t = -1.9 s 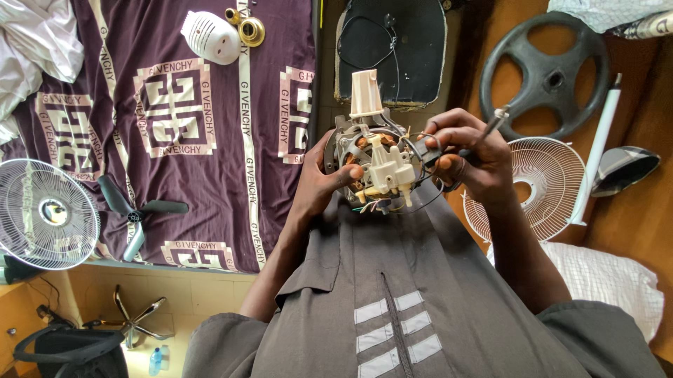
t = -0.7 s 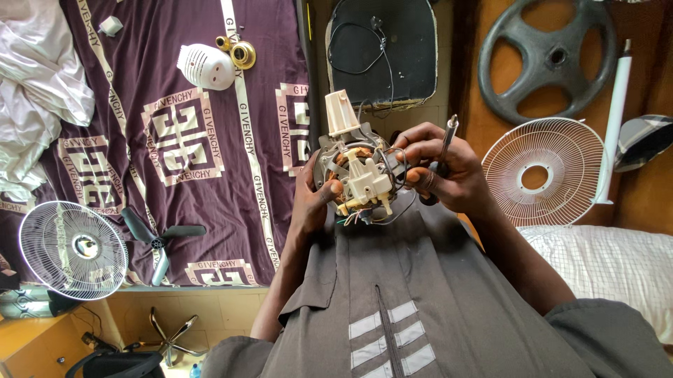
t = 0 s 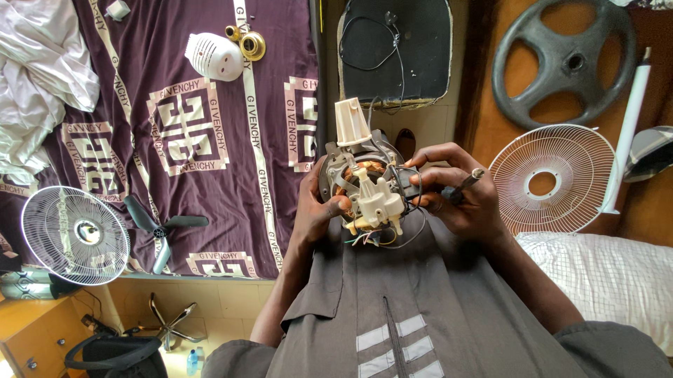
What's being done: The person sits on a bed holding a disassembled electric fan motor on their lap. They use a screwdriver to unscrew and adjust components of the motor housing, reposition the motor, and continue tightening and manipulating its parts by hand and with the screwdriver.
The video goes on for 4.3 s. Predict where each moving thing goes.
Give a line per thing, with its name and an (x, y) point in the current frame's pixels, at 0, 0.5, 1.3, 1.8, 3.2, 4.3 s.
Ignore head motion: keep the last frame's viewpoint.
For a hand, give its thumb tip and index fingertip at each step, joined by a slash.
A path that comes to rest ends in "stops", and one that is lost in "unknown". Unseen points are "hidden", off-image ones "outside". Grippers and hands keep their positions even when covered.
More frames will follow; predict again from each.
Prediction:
red and black screwdriver: (461, 189) (459, 193) (459, 206) (450, 218) (511, 159) (532, 155)
left hand: (346, 202)/(348, 159) (341, 201)/(349, 155) (339, 206)/(349, 156) (349, 205)/(351, 154) (349, 196)/(360, 151) (349, 194)/(352, 148)
right hand: (414, 204)/(415, 178) (412, 201)/(418, 176) (417, 205)/(415, 186) (418, 209)/(411, 192) (487, 154)/(474, 144) (592, 205)/(574, 183)

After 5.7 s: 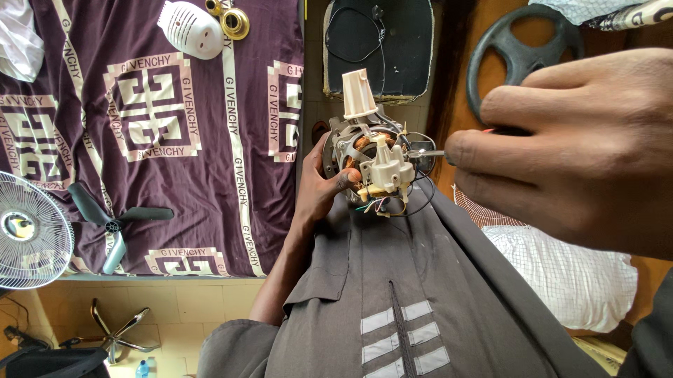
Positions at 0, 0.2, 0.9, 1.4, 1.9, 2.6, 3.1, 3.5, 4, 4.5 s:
electric fan motor: (375, 156) (377, 155) (374, 152) (376, 152) (377, 150) (375, 148) (372, 152) (377, 146) (372, 151) (375, 138)
red and black screwdriver: (463, 152) (462, 146) (448, 132) (455, 139) (442, 144) (433, 144) (468, 144) (478, 141) (492, 147) (440, 146)
left hand: (359, 175)/(353, 134) (362, 174)/(355, 134) (355, 168)/(354, 130) (357, 172)/(354, 131) (360, 169)/(355, 128) (358, 167)/(354, 129) (350, 169)/(348, 126) (354, 165)/(352, 121) (351, 169)/(351, 124) (357, 157)/(358, 114)
right hand: (498, 189)/(481, 160) (488, 190)/(470, 153) (485, 160)/(463, 135) (500, 182)/(471, 145) (495, 166)/(467, 148) (495, 158)/(463, 138) (517, 183)/(490, 154) (498, 178)/(493, 149) (500, 172)/(490, 139) (503, 200)/(473, 146)

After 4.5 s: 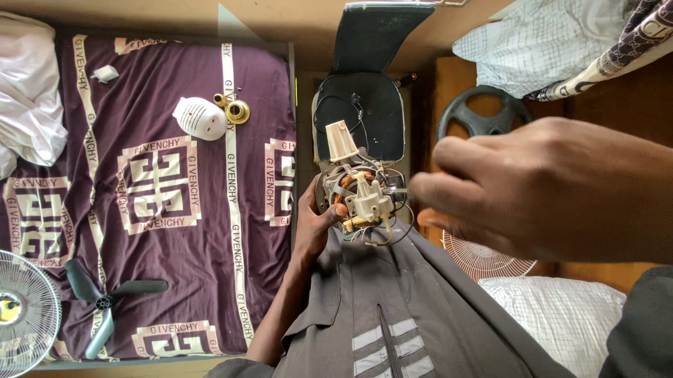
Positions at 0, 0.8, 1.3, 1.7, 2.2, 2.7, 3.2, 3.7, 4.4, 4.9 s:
electric fan motor: (359, 193) (349, 190) (344, 200) (340, 201) (342, 197) stops
red and black screwdriver: (408, 191) (410, 199) (421, 229) (421, 216) (416, 207) (426, 196) (417, 195) (425, 200) (421, 207) (423, 219)
left hand: (344, 209)/(343, 175) (334, 208)/(335, 176) (330, 216)/(328, 185) (326, 218)/(322, 183) (328, 214)/(325, 181) (331, 210)/(329, 182) (331, 212)/(330, 180) (329, 209)/(326, 178) (331, 209)/(328, 179) (332, 212)/(331, 182)
right hand: (464, 231)/(434, 189) (435, 225)/(398, 205) (447, 270)/(416, 256) (453, 260)/(415, 225) (454, 249)/(414, 224) (457, 250)/(410, 204) (465, 255)/(416, 209) (455, 247)/(402, 208) (438, 239)/(409, 178) (444, 249)/(388, 192)

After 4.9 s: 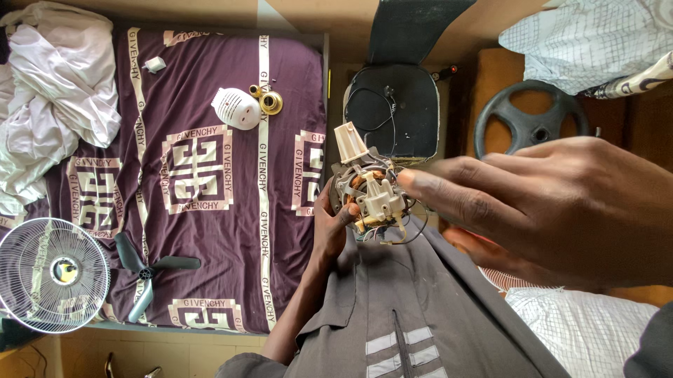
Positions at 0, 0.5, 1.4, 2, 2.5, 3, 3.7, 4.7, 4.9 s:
red and black screwdriver: (447, 224) (438, 223) (468, 220) (439, 212) (410, 211) (464, 230) (433, 215) (459, 235) (467, 230)
right hand: (467, 256)/(411, 193) (474, 259)/(417, 202) (479, 260)/(429, 205) (484, 253)/(433, 207) (490, 267)/(435, 215) (478, 271)/(435, 204) (475, 251)/(419, 195) (479, 244)/(414, 199) (481, 249)/(415, 201)

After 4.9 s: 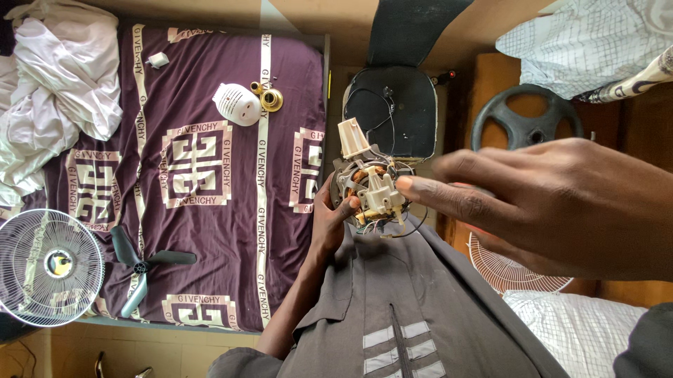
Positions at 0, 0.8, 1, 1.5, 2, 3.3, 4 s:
electric fan motor: (371, 185) (371, 189) (370, 189) (374, 188) (367, 185) (344, 174) (337, 164)
red and black screwdriver: (461, 210) (447, 221) (448, 214) (449, 200) (424, 188) (429, 197) (444, 181)
left hand: (357, 200)/(357, 174) (356, 204)/(355, 177) (357, 204)/(356, 177) (359, 201)/(357, 175) (354, 200)/(350, 173) (334, 198)/(319, 164) (333, 188)/(315, 156)
right hand: (474, 230)/(410, 181) (465, 250)/(423, 189) (473, 251)/(413, 192) (458, 225)/(420, 170) (461, 227)/(446, 197) (451, 237)/(435, 203) (433, 212)/(453, 159)

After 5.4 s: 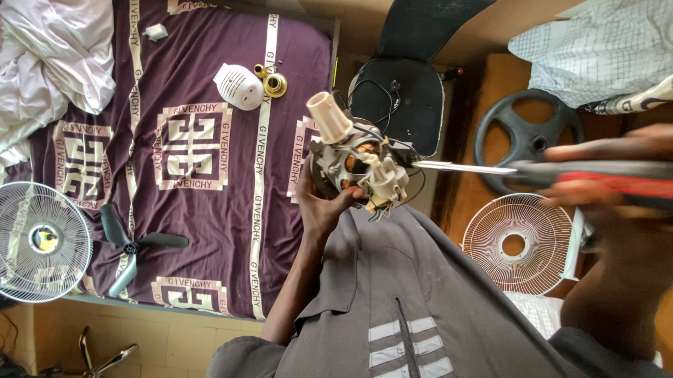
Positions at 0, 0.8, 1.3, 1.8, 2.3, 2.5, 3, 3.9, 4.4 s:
electric fan motor: (357, 163) (380, 184) (382, 187) (382, 187) (382, 190) (383, 190) (388, 192) (393, 202) (394, 202)
red and black screwdriver: (563, 175) (419, 164) (424, 163) (422, 150) (416, 158) (421, 158) (422, 116) (424, 122) (429, 134)
left hand: (361, 192)/(330, 146) (379, 199)/(367, 171) (379, 199)/(370, 173) (379, 200)/(369, 173) (375, 201)/(369, 172) (376, 197)/(371, 169) (378, 199)/(378, 174) (383, 206)/(383, 180) (381, 207)/(384, 180)
right hand: (528, 187)/(576, 156) (402, 177)/(405, 167) (409, 182)/(400, 172) (411, 172)/(395, 160) (411, 179)/(393, 171) (415, 180)/(398, 170) (401, 135)/(390, 117) (404, 150)/(395, 135) (409, 157)/(386, 138)

